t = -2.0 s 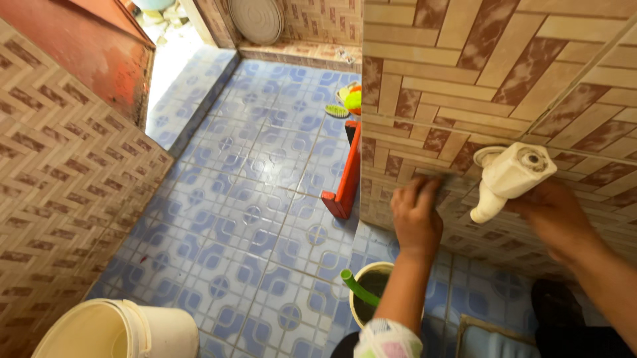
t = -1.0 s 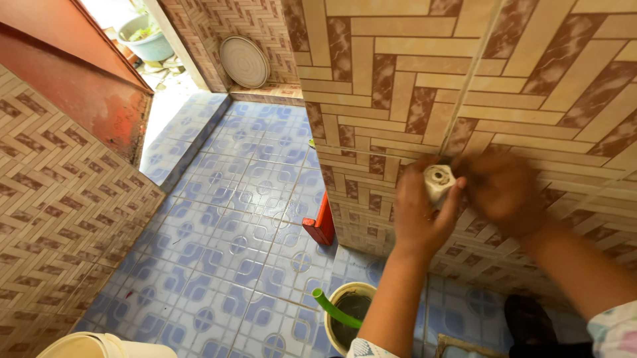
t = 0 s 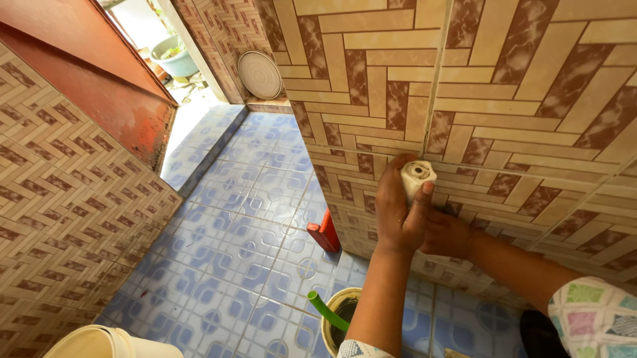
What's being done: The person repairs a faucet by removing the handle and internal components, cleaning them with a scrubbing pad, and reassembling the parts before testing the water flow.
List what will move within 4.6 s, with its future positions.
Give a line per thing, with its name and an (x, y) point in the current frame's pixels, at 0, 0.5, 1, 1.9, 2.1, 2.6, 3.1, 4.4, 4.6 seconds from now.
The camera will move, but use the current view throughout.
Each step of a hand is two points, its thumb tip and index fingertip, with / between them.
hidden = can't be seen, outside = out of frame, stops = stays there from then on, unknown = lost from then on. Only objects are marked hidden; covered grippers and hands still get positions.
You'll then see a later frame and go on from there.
dark steel wool scrubbing pad: (444, 210) (445, 199) (446, 187) (451, 187) (443, 209) (449, 211) (447, 180) (461, 167) (450, 179)
right hand: (416, 229)/(405, 219) (420, 218)/(413, 207) (424, 204)/(422, 197) (425, 201)/(424, 196) (426, 222)/(422, 211) (425, 230)/(425, 223) (442, 198)/(438, 191) (455, 181)/(441, 165) (435, 187)/(431, 169)

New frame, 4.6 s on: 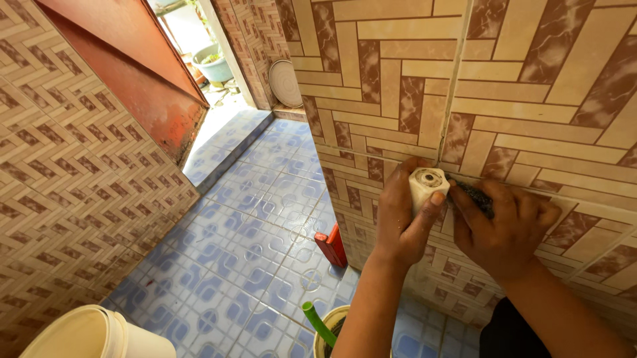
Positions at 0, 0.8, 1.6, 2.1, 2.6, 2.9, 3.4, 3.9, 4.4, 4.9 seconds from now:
dark steel wool scrubbing pad: (476, 197) (451, 176) (438, 206) (451, 169) (432, 179) (432, 179) (427, 186) (427, 187) (423, 185) (425, 190)
left hand: (441, 192)/(429, 162) (412, 199)/(398, 170) (419, 194)/(409, 182) (423, 225)/(409, 224) (423, 237)/(410, 234) (424, 237)/(405, 227) (423, 242)/(406, 234) (425, 247)/(408, 239) (428, 252)/(401, 230) (428, 260)/(409, 247)
right hand: (457, 205)/(454, 184) (423, 183)/(430, 170) (436, 212)/(439, 198) (462, 171)/(464, 150) (410, 205)/(406, 185) (411, 200)/(408, 181) (409, 202)/(405, 187) (409, 206)/(403, 189) (405, 196)/(411, 180) (406, 202)/(412, 187)

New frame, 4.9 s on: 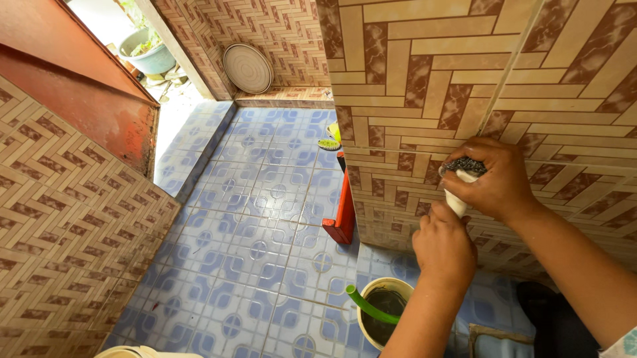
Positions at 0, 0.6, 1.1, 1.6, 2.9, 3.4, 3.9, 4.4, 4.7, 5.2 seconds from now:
dark steel wool scrubbing pad: (464, 166) (462, 169) (468, 166) (464, 173) (484, 231) (495, 215) (495, 186) (489, 196) (477, 200) (474, 205)
left hand: (464, 222)/(445, 215) (465, 222)/(443, 212) (463, 222)/(443, 213) (462, 227)/(437, 211) (491, 197)/(486, 160) (502, 198)/(473, 163) (478, 196)/(459, 163) (470, 205)/(454, 173) (431, 182)/(434, 176) (430, 188)/(430, 190)
right hand: (447, 179)/(451, 165) (446, 178)/(448, 168) (449, 177)/(454, 167) (450, 178)/(453, 167) (489, 203)/(486, 197) (489, 194)/(489, 175) (492, 180)/(492, 166) (475, 198)/(470, 186) (472, 211)/(464, 191) (472, 221)/(462, 188)

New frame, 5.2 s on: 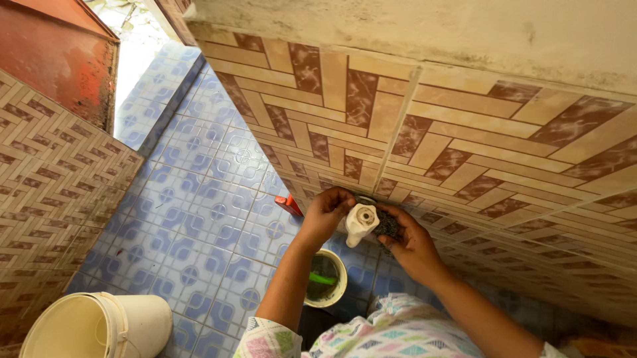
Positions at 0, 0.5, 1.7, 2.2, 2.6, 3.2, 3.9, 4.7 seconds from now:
dark steel wool scrubbing pad: (386, 225) (384, 224) (357, 208) (374, 207) (381, 223) (376, 218) (370, 214) (352, 214)
left hand: (352, 202)/(353, 202) (347, 210)/(346, 206) (341, 219)/(340, 207) (341, 222)/(342, 212) (343, 218)/(348, 208) (338, 228)/(341, 220) (338, 234)/(338, 225) (330, 232)/(335, 221)
right hand: (380, 240)/(377, 207) (382, 234)/(377, 212) (376, 224)/(370, 216) (381, 221)/(378, 213) (383, 233)/(387, 234) (378, 230)/(382, 233) (381, 229)/(384, 232) (382, 240)/(382, 238)

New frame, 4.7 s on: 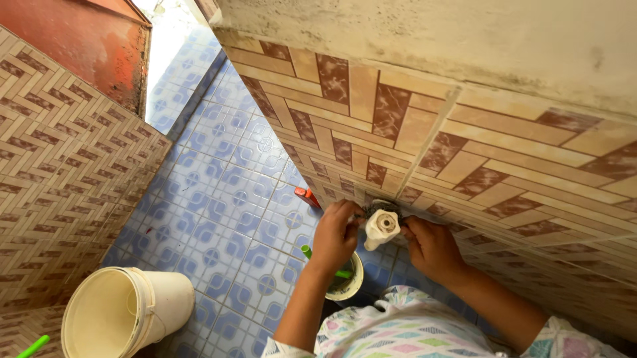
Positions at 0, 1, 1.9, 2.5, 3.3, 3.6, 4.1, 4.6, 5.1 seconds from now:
dark steel wool scrubbing pad: (378, 207) (394, 199) (361, 238) (368, 199) (353, 222) (354, 240) (423, 260) (410, 224) (404, 218)
left hand: (354, 224)/(360, 213) (355, 207)/(355, 199) (373, 244)/(352, 211) (361, 223)/(367, 203) (348, 242)/(351, 223) (353, 253)/(352, 237) (346, 271)/(339, 242) (406, 237)/(395, 208) (405, 247)/(399, 216)
right hand: (408, 236)/(408, 233) (417, 209)/(421, 199) (370, 272)/(374, 258) (397, 270)/(419, 257) (399, 266)/(425, 255) (386, 270)/(398, 253) (411, 265)/(436, 250) (419, 239)/(395, 224) (413, 235)/(389, 215)

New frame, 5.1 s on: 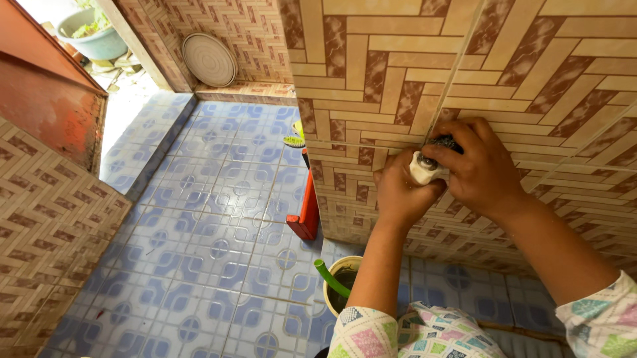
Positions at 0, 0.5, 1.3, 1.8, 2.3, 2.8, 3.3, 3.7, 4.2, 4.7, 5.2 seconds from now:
dark steel wool scrubbing pad: (440, 149) (433, 165) (445, 161) (435, 161) (433, 162) (476, 172) (431, 180) (484, 181) (401, 198) (476, 182) (458, 172)
left hand: (443, 185)/(431, 158) (446, 178)/(433, 158) (447, 187)/(436, 160) (447, 185)/(433, 156) (445, 186)/(434, 157) (444, 187)/(431, 163) (438, 204)/(424, 176) (378, 233)/(363, 206) (383, 239)/(371, 224) (385, 228)/(373, 216) (375, 231)/(363, 219)
right hand: (450, 165)/(427, 149) (446, 173)/(428, 169) (449, 164)/(440, 154) (452, 162)/(435, 158) (439, 167)/(425, 156) (460, 172)/(449, 168) (445, 189)/(421, 180) (474, 185)/(485, 171) (418, 195)/(422, 176) (474, 181)/(485, 173) (450, 177)/(446, 173)

